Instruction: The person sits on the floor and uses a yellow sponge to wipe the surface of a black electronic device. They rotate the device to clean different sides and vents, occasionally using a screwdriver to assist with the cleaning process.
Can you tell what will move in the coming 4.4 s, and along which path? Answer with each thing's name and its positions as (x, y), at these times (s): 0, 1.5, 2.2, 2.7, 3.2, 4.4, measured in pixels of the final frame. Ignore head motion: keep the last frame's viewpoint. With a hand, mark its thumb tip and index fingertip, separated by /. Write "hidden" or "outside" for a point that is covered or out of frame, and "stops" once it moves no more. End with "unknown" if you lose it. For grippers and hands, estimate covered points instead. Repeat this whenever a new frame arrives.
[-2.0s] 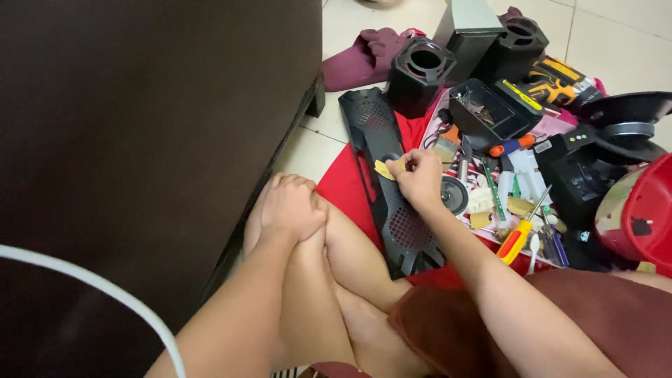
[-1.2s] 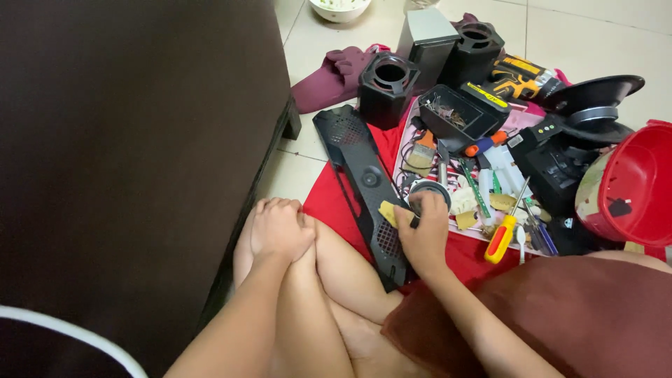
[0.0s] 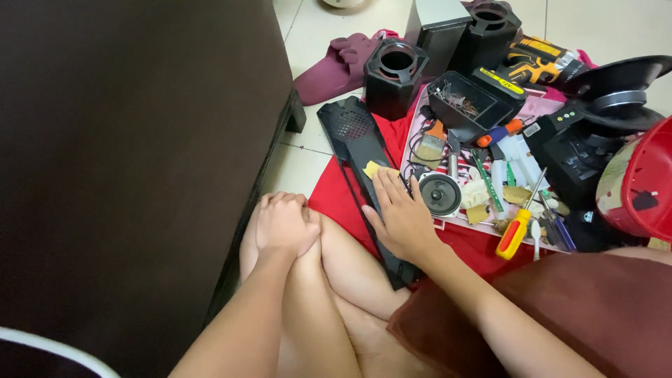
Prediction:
small yellow sponge: (374, 171) (351, 131) (367, 179) (386, 213) (409, 220) (393, 237)
left hand: (311, 215)/(307, 210) (309, 213)/(303, 210) (311, 214)/(305, 211) (309, 211)/(305, 208) (310, 209)/(307, 206) (377, 252)/(363, 222)
right hand: (364, 209)/(374, 174) (333, 185)/(346, 135) (366, 213)/(370, 177) (386, 248)/(389, 212) (399, 256)/(402, 221) (395, 269)/(390, 240)

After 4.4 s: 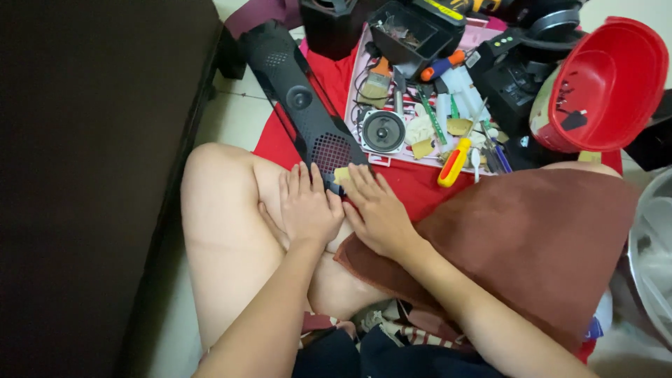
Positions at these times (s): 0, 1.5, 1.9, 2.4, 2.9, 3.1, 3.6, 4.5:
small yellow sponge: (343, 175) (342, 169) (345, 165) (343, 162) (340, 160) (335, 153) (326, 146) (328, 133)
right hand: (346, 206)/(341, 179) (346, 204)/(338, 171) (346, 201)/(342, 167) (345, 195)/(339, 162) (343, 195)/(337, 160) (338, 186)/(332, 155) (330, 177)/(325, 147) (327, 162)/(327, 132)

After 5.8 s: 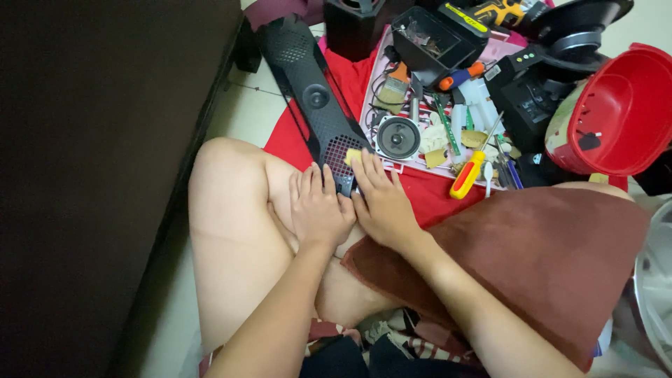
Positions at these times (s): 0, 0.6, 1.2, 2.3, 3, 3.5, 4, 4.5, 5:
small yellow sponge: (354, 158) (327, 133) (341, 161) (327, 144) (318, 128) (325, 124) (335, 139) (354, 170) (345, 176)
right hand: (356, 197)/(352, 159) (336, 165)/(327, 135) (362, 204)/(340, 162) (329, 173)/(328, 147) (318, 154)/(319, 129) (326, 146)/(326, 127) (335, 161)/(335, 142) (356, 195)/(351, 173) (354, 200)/(343, 177)

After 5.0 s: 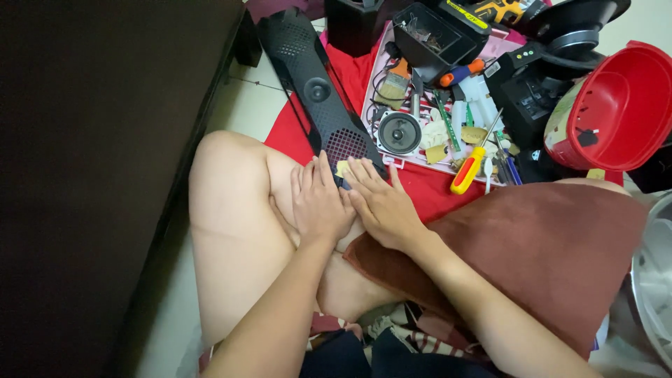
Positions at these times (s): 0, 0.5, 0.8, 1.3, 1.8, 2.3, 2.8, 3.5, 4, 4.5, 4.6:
small yellow sponge: (344, 169) (324, 150) (343, 173) (323, 134) (337, 162) (350, 186) (327, 160) (331, 158) (355, 182) (335, 155) (325, 135)
right hand: (353, 193)/(343, 171) (334, 174)/(323, 153) (355, 197)/(341, 177) (326, 158)/(322, 138) (346, 188)/(332, 167) (359, 210)/(346, 192) (335, 181)/(325, 165) (333, 174)/(325, 158) (358, 202)/(339, 187) (332, 172)/(324, 161) (324, 152)/(317, 140)

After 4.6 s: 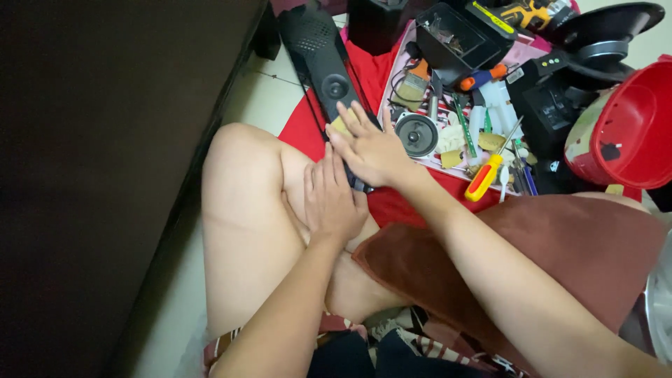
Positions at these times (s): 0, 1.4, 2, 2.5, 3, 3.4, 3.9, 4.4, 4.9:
small yellow sponge: (338, 127) (375, 174) (384, 169) (384, 170) (374, 181) (384, 173) (381, 177) (377, 183) (387, 174)
right hand: (336, 144)/(329, 132) (370, 181)/(381, 157) (382, 171)/(388, 155) (387, 170)/(386, 156) (377, 180)/(372, 167) (386, 173)/(384, 157) (384, 177)/(383, 161) (378, 183)/(376, 168) (390, 172)/(387, 157)

